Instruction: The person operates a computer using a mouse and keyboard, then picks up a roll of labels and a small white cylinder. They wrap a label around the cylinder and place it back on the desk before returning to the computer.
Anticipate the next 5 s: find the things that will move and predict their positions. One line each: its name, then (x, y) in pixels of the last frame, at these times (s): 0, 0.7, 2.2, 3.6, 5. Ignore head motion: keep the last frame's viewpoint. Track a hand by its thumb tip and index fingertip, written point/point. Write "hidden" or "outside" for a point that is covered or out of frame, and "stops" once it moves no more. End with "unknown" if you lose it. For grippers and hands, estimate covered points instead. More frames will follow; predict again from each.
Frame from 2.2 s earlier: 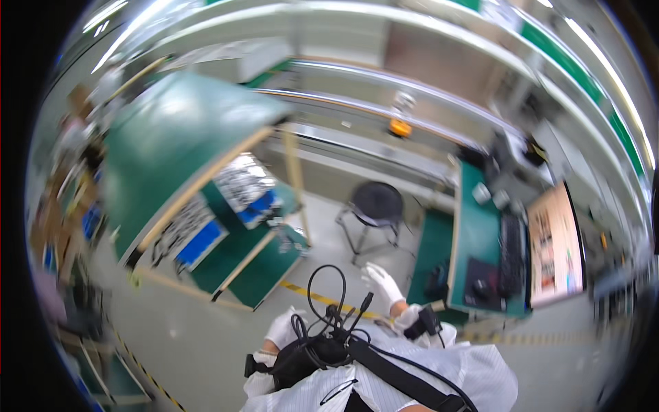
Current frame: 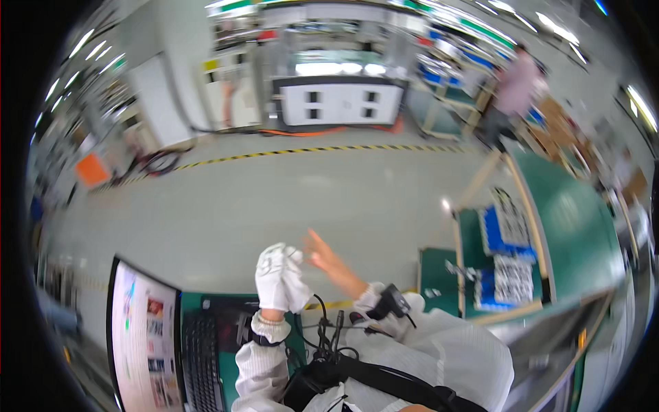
left hand: (272, 255)/(277, 250) (389, 258)/(391, 251) (288, 411)/(286, 403) (274, 408)/(259, 410) (299, 377)/(291, 369)
right hand: (313, 256)/(307, 237) (404, 247)/(392, 248) (370, 307)/(364, 308) (228, 301)/(214, 286) (214, 256)/(203, 237)

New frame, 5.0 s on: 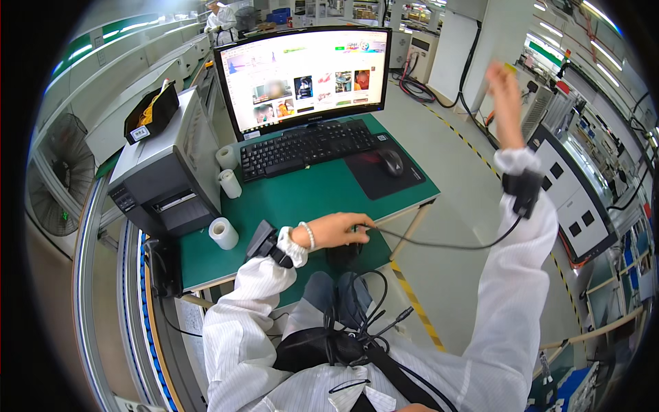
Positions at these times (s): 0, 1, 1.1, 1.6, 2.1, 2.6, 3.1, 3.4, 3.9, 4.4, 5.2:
left hand: (368, 234)/(371, 226) (216, 394)/(262, 394) (260, 271)/(293, 264) (295, 223)/(286, 210) (296, 224)/(285, 212) unknown
right hand: (483, 74)/(483, 67) (386, 170)/(388, 157) stops

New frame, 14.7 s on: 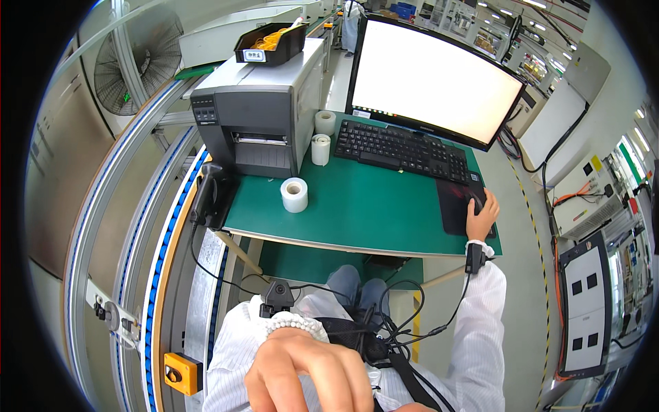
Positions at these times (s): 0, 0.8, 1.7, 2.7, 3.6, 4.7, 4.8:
narrow white label roll: (320, 149) (319, 149) (374, 207) (362, 203) (362, 202) (356, 205) (358, 206)
left hand: outside (335, 224)/(340, 215) (373, 215)/(358, 177) (372, 197)/(370, 193) (376, 194)/(375, 193) (375, 186)/(370, 185) (376, 185)/(371, 185)
right hand: (471, 199)/(482, 188) (312, 158)/(332, 129) (377, 213)/(380, 192) (398, 193)/(398, 183) (383, 195)/(386, 194) (385, 209)/(380, 199) (386, 210)/(379, 200)

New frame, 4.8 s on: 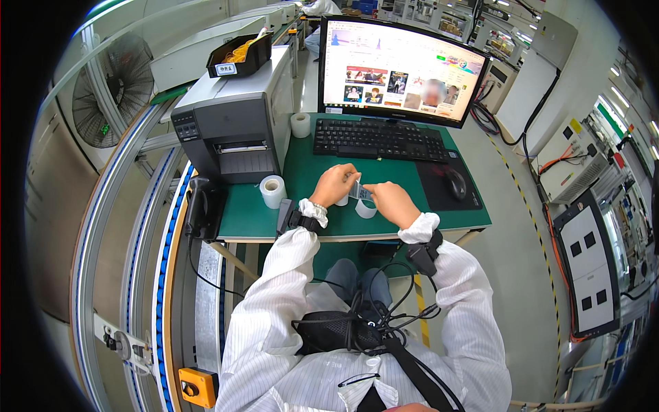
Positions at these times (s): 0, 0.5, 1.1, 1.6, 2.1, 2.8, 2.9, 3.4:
narrow white label roll: (343, 197) (341, 193) hidden hidden (303, 154) stops
small white cylinder of curled label strip: (367, 206) (353, 248) (382, 168) stops
left hand: (357, 175)/(353, 176) (351, 170)/(347, 169) (344, 203)/(349, 186) (301, 167)/(304, 151) (370, 158)/(373, 130) (251, 367)/(294, 375) (307, 249)/(344, 238) (356, 163)/(352, 150)
right hand: (371, 197)/(363, 189) (361, 238)/(353, 228) (399, 170)/(403, 160) (439, 182)/(449, 165) (445, 187)/(449, 174) stops

